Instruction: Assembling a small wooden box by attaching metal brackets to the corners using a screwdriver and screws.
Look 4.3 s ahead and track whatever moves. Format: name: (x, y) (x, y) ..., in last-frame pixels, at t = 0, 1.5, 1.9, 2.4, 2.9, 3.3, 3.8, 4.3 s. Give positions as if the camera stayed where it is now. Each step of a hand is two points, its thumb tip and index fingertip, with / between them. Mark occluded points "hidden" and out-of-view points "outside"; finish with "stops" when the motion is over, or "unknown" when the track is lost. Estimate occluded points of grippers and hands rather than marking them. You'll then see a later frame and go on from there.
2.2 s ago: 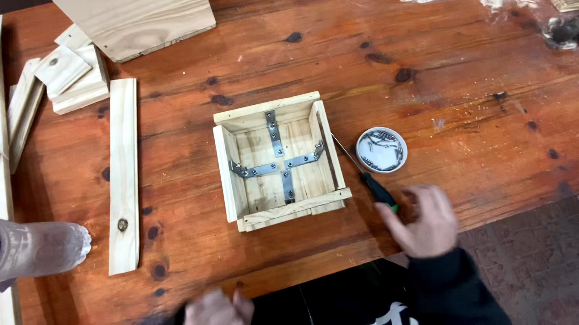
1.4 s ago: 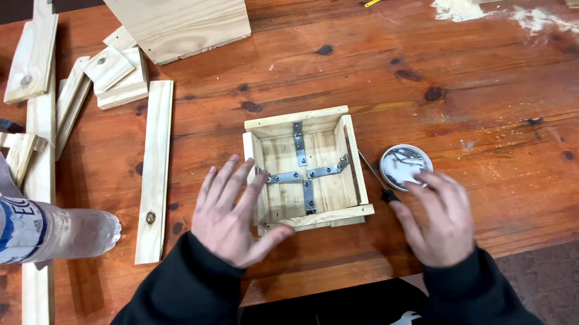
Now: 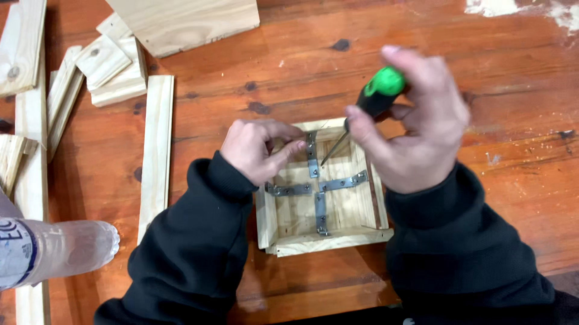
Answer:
green and black screwdriver: (355, 119) (335, 127) (336, 125) (337, 132) (335, 135) (334, 124) (333, 129) (331, 133)
left hand: (304, 144)/(302, 136) (321, 135)/(327, 111) (339, 149)/(329, 115) (329, 145)/(326, 129) (325, 147)/(327, 118) (329, 139)/(327, 111) (330, 144)/(329, 115) (339, 147)/(330, 137)
right hand: (349, 99)/(386, 57) (324, 124)/(350, 89) (323, 133)/(337, 89) (309, 150)/(343, 90) (312, 148)/(346, 93) (335, 125)/(356, 82) (322, 149)/(345, 82) (314, 149)/(335, 94)

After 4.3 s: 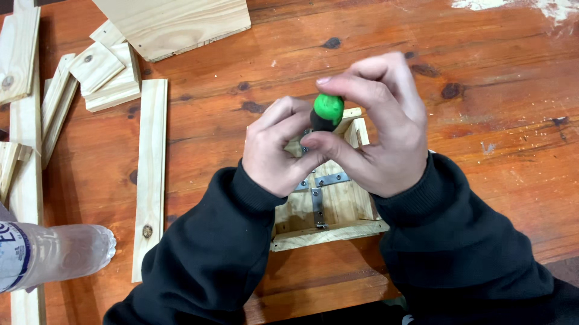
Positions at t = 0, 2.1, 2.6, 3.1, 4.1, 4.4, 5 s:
green and black screwdriver: (322, 123) (487, 94) (471, 157) (400, 186) (398, 201) stops
small metal screw: hidden hidden hidden hidden (393, 243) (421, 199) hidden
left hand: (332, 139)/(323, 129) (307, 162)/(319, 152) (303, 155)/(300, 170) (326, 158)/(316, 160) (395, 245)/(392, 233) (379, 231)/(374, 214) (325, 182)/(322, 165)
right hand: (306, 138)/(324, 82) (546, 103)/(542, 137) (481, 183)/(550, 202) (397, 208)/(416, 202) (400, 249)/(402, 240) (429, 203)/(433, 205) (399, 223)/(398, 208)

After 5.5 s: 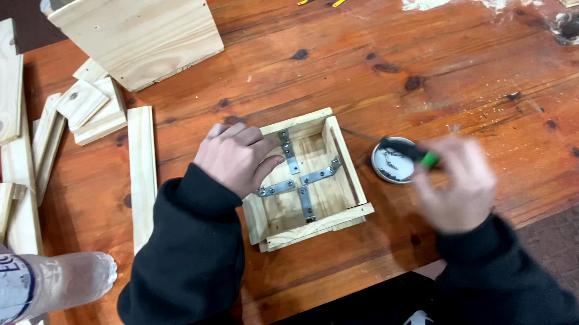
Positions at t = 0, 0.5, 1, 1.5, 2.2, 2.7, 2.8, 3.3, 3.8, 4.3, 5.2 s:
green and black screwdriver: (387, 144) (311, 83) (275, 93) (279, 94) (282, 100) (276, 97) (275, 98) (281, 100) (281, 99) (280, 108) (266, 110)
small metal screw: (289, 153) (285, 151) (280, 148) hidden hidden hidden hidden hidden (278, 144) (277, 145) hidden
left hand: (283, 158)/(273, 146) (282, 150)/(280, 141) (277, 137)/(278, 138) (281, 139)/(280, 140) (286, 140)/(284, 140) (283, 138)/(282, 140) (284, 139)/(282, 140) (282, 139)/(282, 141) (279, 140)/(279, 141) (277, 137)/(277, 138) (285, 133)/(280, 103)
right hand: (426, 163)/(420, 146) (361, 39)/(359, 0) (285, 68)/(287, 41) (286, 69)/(294, 40) (287, 82)/(299, 38) (295, 78)/(289, 43) (289, 81)/(288, 48) (306, 71)/(291, 53) (289, 79)/(286, 56) (277, 93)/(299, 70) (269, 119)/(277, 88)

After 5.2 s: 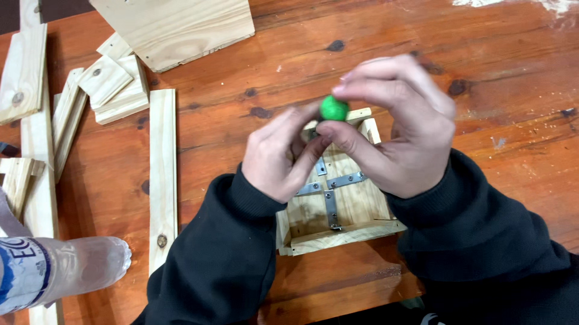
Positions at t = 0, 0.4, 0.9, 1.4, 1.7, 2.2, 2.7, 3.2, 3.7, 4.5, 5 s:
green and black screwdriver: (329, 117) (324, 120) (332, 102) (331, 109) (332, 108) (324, 119) (490, 142) (467, 196) (421, 198) (435, 198) (435, 198)
small metal screw: hidden hidden hidden (315, 153) (315, 154) (316, 155) hidden hidden hidden (438, 251) (431, 179)
left hand: (327, 137)/(326, 103) (333, 144)/(324, 120) (321, 131)/(322, 101) (311, 123)/(312, 114) (310, 124)/(310, 115) (309, 123)/(307, 118) (318, 163)/(305, 166) (313, 153)/(307, 161) (342, 166)/(342, 165) (432, 239)/(431, 248) (333, 171)/(333, 153)
right hand: (323, 124)/(337, 89) (310, 126)/(330, 86) (320, 103)/(342, 57) (318, 110)/(337, 69) (317, 123)/(348, 69) (330, 103)/(332, 80) (576, 164)/outside (497, 225)/(527, 224) (432, 231)/(448, 231) (440, 249)/(438, 249) (440, 184)/(441, 182)

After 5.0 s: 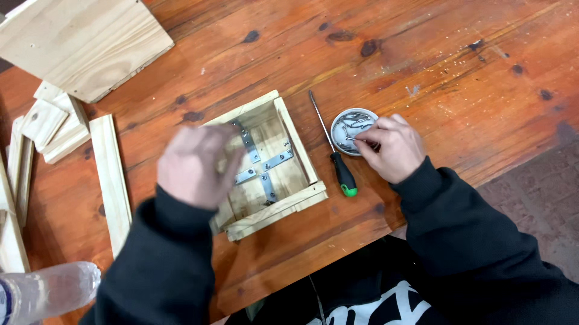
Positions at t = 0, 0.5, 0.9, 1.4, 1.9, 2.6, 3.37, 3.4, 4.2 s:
green and black screwdriver: (336, 157) (336, 157) (336, 157) (336, 157) (336, 157) (318, 195) (291, 199) stops
small wooden box with metal brackets: (259, 167) (259, 167) (258, 171) (236, 148) (205, 125) stops
wooden side panel with angle bracket: (235, 116) (237, 116) (220, 98) (180, 129) (221, 166) (191, 165) (188, 164) (188, 164) (194, 167)
left hand: (239, 152)/(233, 136) (240, 136)/(230, 117) (221, 114)/(209, 96) (185, 158)/(164, 147) (218, 179)/(208, 171) (201, 184)/(177, 177) (200, 185)/(176, 175) (201, 185)/(177, 175) (204, 186)/(181, 174)
right hand: (359, 141)/(359, 138) (336, 196)/(319, 165) (303, 207)/(320, 176) (277, 186)/(298, 165) (291, 172)/(305, 153) (336, 204)/(327, 184) (311, 206)/(300, 189) (311, 207)/(300, 188) (310, 197)/(305, 183)

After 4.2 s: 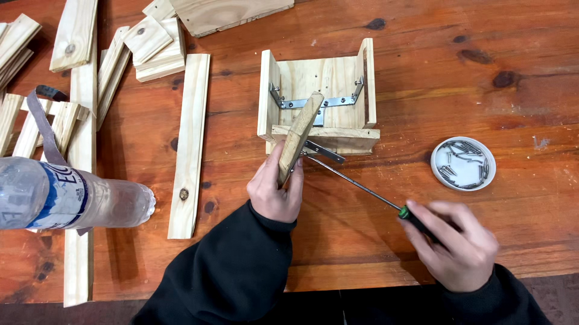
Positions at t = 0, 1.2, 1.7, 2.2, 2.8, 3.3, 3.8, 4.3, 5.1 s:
green and black screwdriver: (404, 212) (411, 215) (409, 214) (405, 215) (407, 216) (406, 215) (426, 221) (424, 181) (439, 179)
wooden side panel with angle bracket: (299, 140) (295, 136) (295, 136) (294, 136) (290, 136) (284, 136) (286, 141) (319, 164) (328, 164)
small metal screw: (303, 154) (306, 153) (306, 153) (303, 154) (302, 154) (299, 151) (305, 155) (333, 178) (343, 180)
left hand: (297, 162)/(283, 142) (298, 160)/(283, 139) (297, 159)/(283, 139) (296, 159)/(281, 139) (294, 159)/(282, 142) (291, 160)/(276, 140) (294, 162)/(282, 148) (326, 181)/(319, 163) (329, 184)/(323, 164)
right hand: (404, 216)/(410, 201) (420, 227)/(409, 208) (417, 219)/(410, 206) (415, 221)/(407, 209) (408, 221)/(407, 207) (409, 222)/(414, 203) (429, 230)/(430, 211) (424, 189)/(430, 179) (348, 181)/(347, 178)

